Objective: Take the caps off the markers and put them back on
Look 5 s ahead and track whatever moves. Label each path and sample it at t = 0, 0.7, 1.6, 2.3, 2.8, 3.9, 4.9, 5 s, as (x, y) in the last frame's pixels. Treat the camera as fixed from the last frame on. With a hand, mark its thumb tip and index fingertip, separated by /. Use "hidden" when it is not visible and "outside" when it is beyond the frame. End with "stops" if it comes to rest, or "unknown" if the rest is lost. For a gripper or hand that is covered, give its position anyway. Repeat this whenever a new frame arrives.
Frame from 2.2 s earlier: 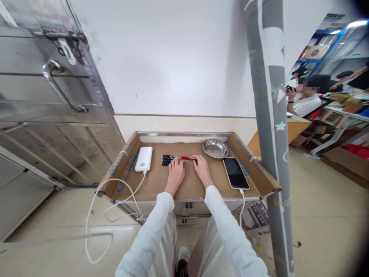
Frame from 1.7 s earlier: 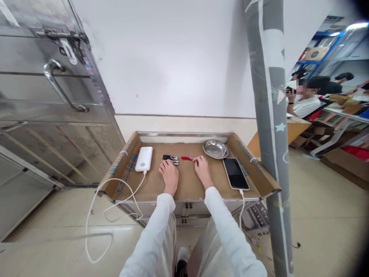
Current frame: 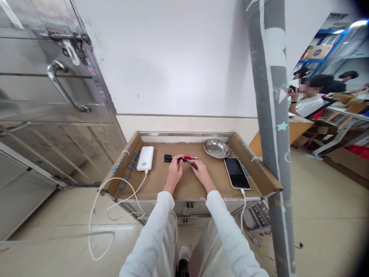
black marker: (171, 161) (171, 161) (171, 161) (171, 161) (174, 161) (188, 162) stops
left hand: (181, 161)/(183, 156) (188, 167)/(192, 164) (189, 165)/(191, 165) (183, 163)/(184, 162) (177, 164)/(176, 162) (182, 162)/(183, 157) (186, 166)/(189, 165) (185, 166)/(188, 164)
right hand: (192, 166)/(188, 162) (198, 161)/(195, 158) (194, 165)/(192, 164) (198, 165)/(195, 164) (195, 166)/(189, 160) (192, 167)/(187, 162) stops

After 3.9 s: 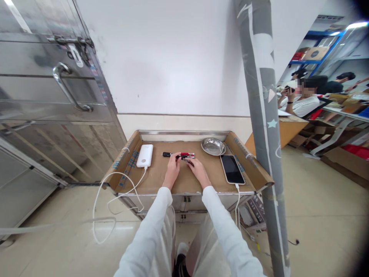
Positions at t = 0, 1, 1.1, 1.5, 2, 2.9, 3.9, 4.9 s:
black marker: (170, 155) (170, 155) (170, 155) (170, 155) (170, 155) (170, 156) (184, 157) (184, 157)
left hand: (180, 159)/(180, 154) (183, 163)/(187, 162) (183, 163)/(186, 161) (185, 163)/(187, 162) (184, 162)/(184, 162) (173, 161)/(174, 155) (185, 160)/(183, 156) (181, 159)/(182, 156)

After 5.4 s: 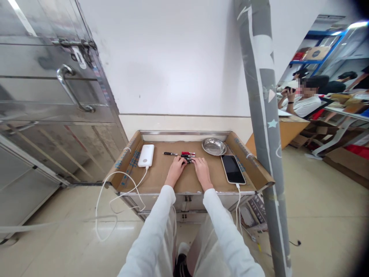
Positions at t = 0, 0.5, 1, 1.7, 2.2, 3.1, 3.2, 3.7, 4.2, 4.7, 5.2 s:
black marker: (171, 153) (171, 153) (171, 153) (170, 156) (186, 160) (185, 158) (186, 158) (187, 160) stops
left hand: (186, 164)/(187, 164) (186, 164)/(187, 164) (181, 160)/(181, 160) (171, 158)/(173, 158) (189, 163)/(189, 159) (179, 159)/(182, 155) (181, 159)/(183, 156) (185, 165)/(186, 165) (186, 164)/(187, 164) (184, 164)/(186, 164) (171, 161)/(173, 158)
right hand: (193, 162)/(190, 159) (191, 164)/(190, 164) (194, 164)/(191, 164) (191, 165)/(186, 163) (192, 164)/(187, 157) (192, 162)/(189, 161) (194, 161)/(191, 159) (193, 162)/(190, 159) (190, 165)/(189, 164) (193, 163)/(192, 163) (200, 162)/(198, 161)

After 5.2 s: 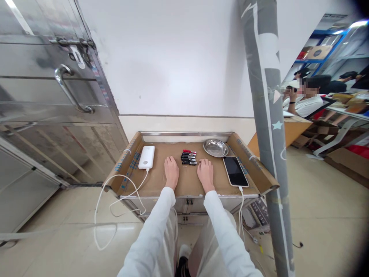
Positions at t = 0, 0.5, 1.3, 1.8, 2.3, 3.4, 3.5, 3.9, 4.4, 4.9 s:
black marker: (189, 163) (189, 163) (189, 163) (189, 164) (188, 160) (189, 162) (189, 162) (191, 163) (190, 161) (174, 157)
left hand: (172, 163)/(174, 160) (173, 161)/(176, 159) (183, 166)/(185, 165) (185, 167)/(187, 166) (185, 162)/(187, 160) (187, 164)/(190, 162) (187, 164)/(190, 162) (190, 167)/(191, 162) (188, 163)/(188, 162) (178, 159)/(179, 157)
right hand: (202, 164)/(200, 163) (201, 164)/(199, 162) (197, 164)/(194, 162) (195, 166)/(192, 165) (195, 163)/(194, 163) (193, 164)/(190, 162) (192, 164)/(189, 162) (197, 161)/(196, 160) (199, 161)/(197, 160) (194, 165)/(190, 156)

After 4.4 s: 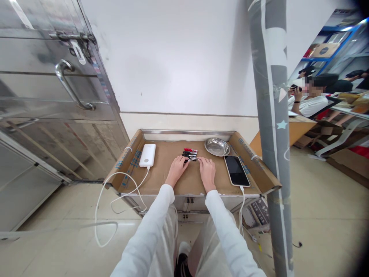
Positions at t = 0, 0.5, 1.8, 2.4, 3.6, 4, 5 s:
black marker: (189, 159) (189, 159) (190, 160) (190, 160) (185, 158) (172, 158) (172, 158)
black marker: (191, 160) (175, 155) (172, 156) stops
left hand: (189, 162)/(189, 160) (179, 157)/(180, 155) (185, 161)/(186, 161) (188, 163)/(190, 163) (185, 160)/(186, 157) (172, 161)/(174, 159) (189, 158)/(189, 158)
right hand: (200, 160)/(198, 159) (195, 164)/(191, 155) (197, 163)/(195, 162) (194, 163)/(192, 163) (192, 166)/(189, 153) (193, 163)/(189, 156) (194, 161)/(194, 160)

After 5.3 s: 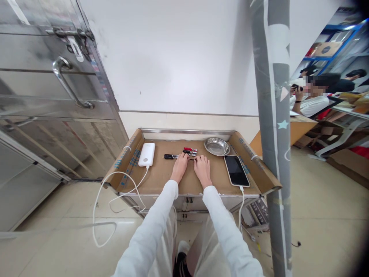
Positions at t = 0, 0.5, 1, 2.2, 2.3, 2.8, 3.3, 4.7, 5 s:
black marker: (190, 152) (190, 152) (190, 152) (190, 152) (190, 152) (190, 152) (190, 152) (191, 155) (191, 162)
black marker: (190, 155) (190, 156) (190, 155) (173, 159) stops
left hand: (189, 158)/(190, 159) (190, 160)/(192, 161) (190, 160)/(193, 154) (179, 160)/(178, 158) (174, 162)/(175, 159) (184, 162)/(186, 159) (188, 158)/(189, 159) (191, 157)/(192, 154) (190, 164)/(188, 163)
right hand: (197, 160)/(196, 160) (197, 160)/(195, 160) (197, 159)/(196, 158) (191, 161)/(188, 153) (193, 160)/(189, 154) (196, 160)/(192, 155) (196, 158)/(195, 156) stops

